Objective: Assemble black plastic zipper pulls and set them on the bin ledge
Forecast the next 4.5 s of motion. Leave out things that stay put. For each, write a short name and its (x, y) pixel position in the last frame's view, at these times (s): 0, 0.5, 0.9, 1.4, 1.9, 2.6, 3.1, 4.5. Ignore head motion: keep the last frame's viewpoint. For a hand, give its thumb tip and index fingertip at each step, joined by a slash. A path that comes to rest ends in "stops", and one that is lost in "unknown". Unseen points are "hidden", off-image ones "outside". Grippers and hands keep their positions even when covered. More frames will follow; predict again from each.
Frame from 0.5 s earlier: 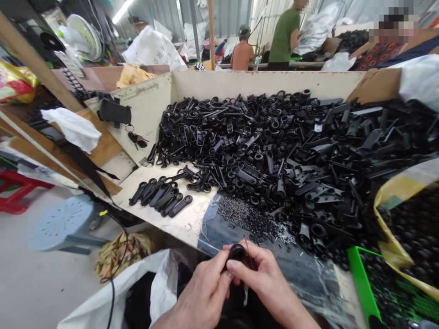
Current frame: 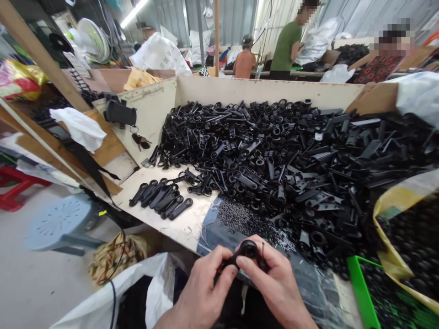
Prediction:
black plastic zipper pull: (237, 257) (218, 242) (179, 215) stops
black plastic zipper pull: hidden hidden (250, 183) (236, 215) (221, 251) (229, 259) (240, 274) hidden
thin metal pick tool: (262, 258) (246, 238) (266, 196) (255, 194) (245, 192) (266, 229) (265, 265) hidden
left hand: (235, 266)/(241, 269) (211, 238)/(213, 248) (180, 213)/(182, 207) (214, 217)/(214, 209) (222, 225)/(233, 229) (230, 237)/(241, 240) (245, 251)/(250, 257) unknown
right hand: (240, 255)/(242, 264) (233, 239)/(231, 231) (254, 189)/(250, 187) (238, 218)/(238, 215) (251, 195)/(246, 195) (256, 226)/(255, 223) (259, 264)/(254, 256) unknown

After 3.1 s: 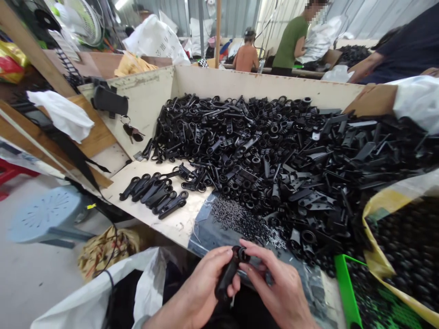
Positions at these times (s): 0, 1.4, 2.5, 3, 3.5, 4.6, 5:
black plastic zipper pull: (230, 271) hidden hidden hidden (236, 309) (226, 281) (229, 277)
thin metal pick tool: (255, 262) hidden hidden hidden hidden (255, 271) (250, 270)

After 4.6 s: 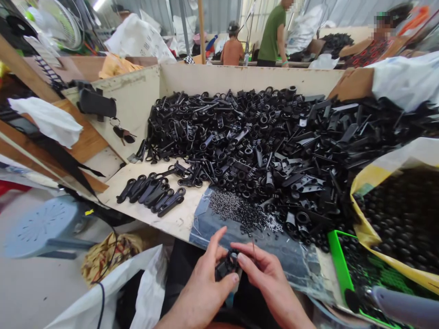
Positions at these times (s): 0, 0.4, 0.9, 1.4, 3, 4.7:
black plastic zipper pull: (228, 266) (230, 263) (233, 263) (204, 238) (216, 227) (232, 257)
thin metal pick tool: (254, 254) (249, 253) (250, 259) hidden (258, 218) (274, 247)
left hand: (234, 278)/(223, 231) (239, 275)/(236, 258) (247, 274)/(247, 267) (223, 237)/(217, 241) (234, 220)/(229, 228) (248, 260)/(249, 244)
right hand: (238, 254)/(230, 246) (235, 258)/(228, 245) (239, 261)/(226, 246) (233, 269)/(223, 263) (240, 220)/(236, 225) (256, 252)/(256, 250)

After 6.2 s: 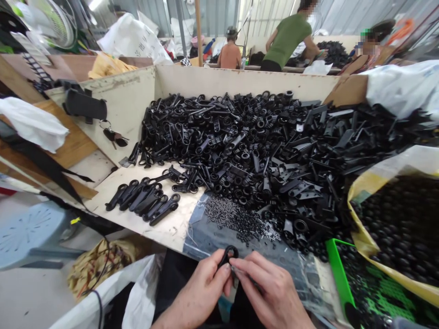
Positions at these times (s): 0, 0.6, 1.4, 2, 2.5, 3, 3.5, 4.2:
black plastic zipper pull: (226, 262) (228, 259) (229, 257) (229, 256) (229, 255) (228, 256) (227, 255) (227, 253)
thin metal pick tool: hidden (239, 267) (238, 264) (236, 262) stops
left hand: (234, 262)/(233, 275) (236, 257)/(237, 268) (237, 256)/(237, 267) (235, 253)/(236, 259) (236, 252)/(237, 256) (234, 252)/(234, 254) (235, 247)/(236, 257) (235, 247)/(235, 256)
right hand: (243, 270)/(232, 264) (250, 278)/(242, 284) (255, 283)/(238, 269) (262, 284)/(241, 268) (261, 283)/(242, 272) (257, 277)/(241, 265) (257, 275)/(242, 266) (259, 283)/(242, 270)

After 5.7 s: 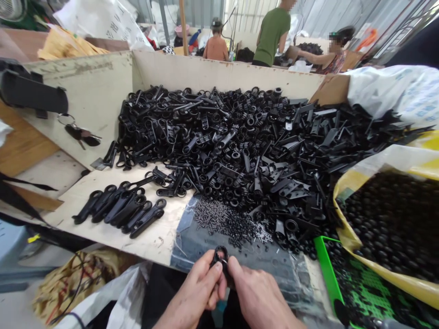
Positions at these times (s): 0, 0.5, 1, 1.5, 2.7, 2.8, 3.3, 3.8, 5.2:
black plastic zipper pull: (218, 262) (210, 236) (206, 233) (182, 245) (200, 262) (199, 262) (205, 272) (216, 286) (221, 278)
thin metal pick tool: (226, 264) (237, 254) (233, 257) (223, 249) (247, 255) (245, 256) (249, 275) (260, 283) hidden
left hand: (226, 258)/(228, 264) (194, 253)/(210, 229) (192, 246)/(203, 222) (197, 243)/(193, 241) (219, 257)/(217, 263) (219, 259)/(216, 266) (227, 268)/(222, 275) (233, 277)/(223, 287) (222, 289)/(232, 291)
right hand: (243, 280)/(230, 274) (241, 261)/(237, 271) (238, 262)/(235, 272) (222, 247)/(218, 253) (228, 254)/(225, 258) (227, 257)/(224, 263) (231, 271)/(224, 276) (239, 280)/(235, 278) (235, 284)/(227, 284)

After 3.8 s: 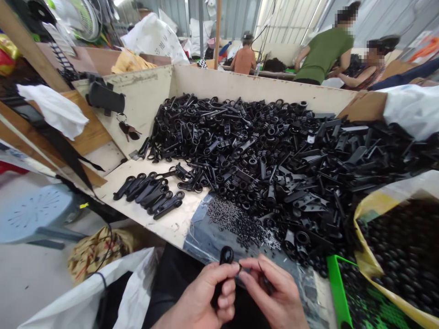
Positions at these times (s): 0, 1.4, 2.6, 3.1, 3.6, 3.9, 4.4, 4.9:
black plastic zipper pull: (222, 271) (227, 268) (221, 260) (222, 260) (222, 259) (221, 257) (224, 259) (222, 262)
thin metal pick tool: (263, 277) hidden (229, 269) (230, 269) (230, 267) (227, 266) (229, 270) (242, 248)
left hand: (239, 266)/(228, 275) (226, 277)/(236, 282) (227, 258)/(232, 261) (227, 258)/(232, 263) (227, 257)/(228, 275) (227, 256)/(228, 265) (224, 260)/(230, 260) (213, 262)/(220, 249)
right hand: (244, 270)/(240, 268) (239, 274)/(232, 273) (244, 288)/(227, 273) (240, 282)/(227, 281) (240, 278)/(227, 280) (240, 283)/(227, 276) (238, 294)/(230, 292) unknown

